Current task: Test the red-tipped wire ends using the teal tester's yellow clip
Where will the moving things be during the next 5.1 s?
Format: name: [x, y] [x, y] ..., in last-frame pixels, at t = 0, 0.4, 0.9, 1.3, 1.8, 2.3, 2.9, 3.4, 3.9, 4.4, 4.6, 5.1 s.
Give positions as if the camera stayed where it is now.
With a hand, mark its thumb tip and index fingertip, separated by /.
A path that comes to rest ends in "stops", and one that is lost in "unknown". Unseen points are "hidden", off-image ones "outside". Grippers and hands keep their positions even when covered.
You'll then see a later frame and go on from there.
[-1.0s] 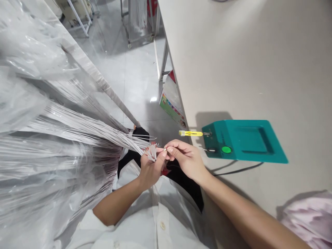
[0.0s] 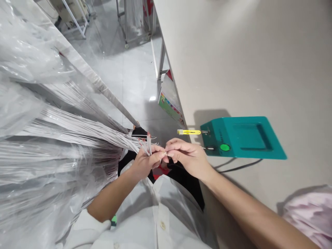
bundle of white red-tipped wires: [99, 131] [99, 131] [98, 131] [99, 131] [101, 132] [100, 131] [105, 131] stops
left hand: [164, 152]/[166, 159] [165, 149]/[168, 153] [165, 150]/[165, 155] [168, 151]/[167, 157] [165, 156]/[171, 155] [169, 147]/[169, 136] [184, 144]/[186, 135] [178, 139]/[176, 128] [180, 136]/[180, 129] [178, 136]/[181, 140] stops
right hand: [168, 152]/[166, 153] [169, 147]/[166, 148] [171, 146]/[170, 154] [172, 150]/[168, 145] [171, 148]/[175, 156] [192, 141]/[188, 130] [183, 138]/[184, 141] [201, 132]/[195, 132] [198, 130]/[202, 133] [196, 132]/[202, 132] [196, 132]/[200, 132] [198, 131]/[201, 136]

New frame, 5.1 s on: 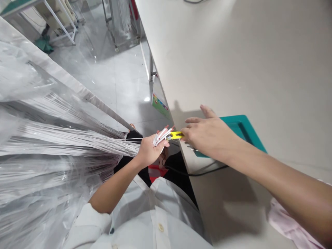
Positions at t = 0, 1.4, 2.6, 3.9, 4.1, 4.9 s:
bundle of white red-tipped wires: [93, 142] [80, 145] [85, 142] stops
right hand: [184, 135]/[188, 139] [158, 152]/[156, 155] [155, 153]/[153, 156] [158, 148]/[155, 148] [158, 149]/[157, 150] [157, 156]/[158, 160]

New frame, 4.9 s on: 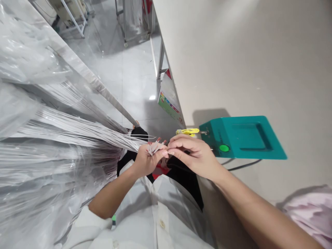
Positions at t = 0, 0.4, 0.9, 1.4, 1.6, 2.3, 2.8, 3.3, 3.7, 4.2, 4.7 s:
bundle of white red-tipped wires: [96, 132] [97, 132] [100, 132] [103, 132] [103, 133] [104, 132] [104, 131] [101, 132] stops
left hand: [169, 150]/[168, 158] [167, 148]/[169, 152] [170, 148]/[172, 154] [165, 143]/[166, 147] [171, 147]/[171, 155] [165, 150]/[170, 148] [168, 149]/[167, 151] [173, 149]/[172, 139] [169, 151]/[176, 144] [170, 150]/[173, 141] [172, 150]/[174, 142]
right hand: [169, 149]/[169, 154] [170, 145]/[168, 146] [173, 146]/[170, 145] [176, 144]/[172, 140] [174, 146]/[170, 143] [172, 147]/[174, 152] [177, 145]/[171, 144] [175, 146]/[173, 148] [183, 144]/[180, 147] [175, 143]/[177, 154] [176, 143]/[177, 154]

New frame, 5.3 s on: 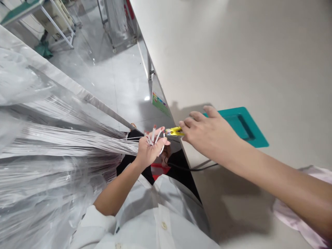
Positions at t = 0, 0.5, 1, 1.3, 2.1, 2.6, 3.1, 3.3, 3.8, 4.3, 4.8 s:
bundle of white red-tipped wires: [93, 142] [95, 142] [96, 141] [94, 142] [87, 143] stops
right hand: [187, 129]/[186, 129] [189, 128]/[188, 137] [179, 136]/[176, 121] [178, 138]/[175, 119] [164, 141]/[161, 142] [160, 144]/[160, 150] [158, 149]/[157, 154] [159, 149]/[154, 152] [161, 146]/[158, 146] [161, 143]/[161, 148] [160, 150]/[159, 149]

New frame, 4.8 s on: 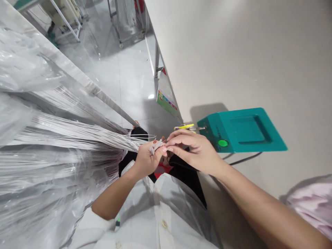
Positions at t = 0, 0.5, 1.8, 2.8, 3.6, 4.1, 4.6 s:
left hand: [166, 146]/[166, 155] [165, 147]/[166, 154] [161, 143]/[164, 145] [165, 145]/[168, 148] [164, 147]/[167, 148] [164, 151]/[164, 142] [167, 151]/[168, 139]
right hand: [169, 147]/[167, 146] [167, 146]/[166, 147] [174, 144]/[167, 142] [170, 142]/[169, 146] [169, 146]/[165, 144] [167, 145]/[170, 151] [171, 147]/[172, 153]

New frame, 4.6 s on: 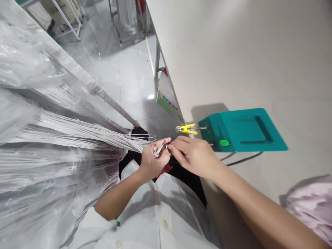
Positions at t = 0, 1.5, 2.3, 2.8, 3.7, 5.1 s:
left hand: [168, 150]/[170, 139] [174, 136]/[174, 127] [174, 150]/[175, 148] [171, 145]/[172, 142] [168, 143]/[170, 141] [169, 148]/[170, 151]
right hand: [173, 146]/[173, 152] [185, 135]/[185, 121] [174, 144]/[172, 147] [173, 144]/[169, 140] [169, 147]/[167, 150] [173, 147]/[170, 142]

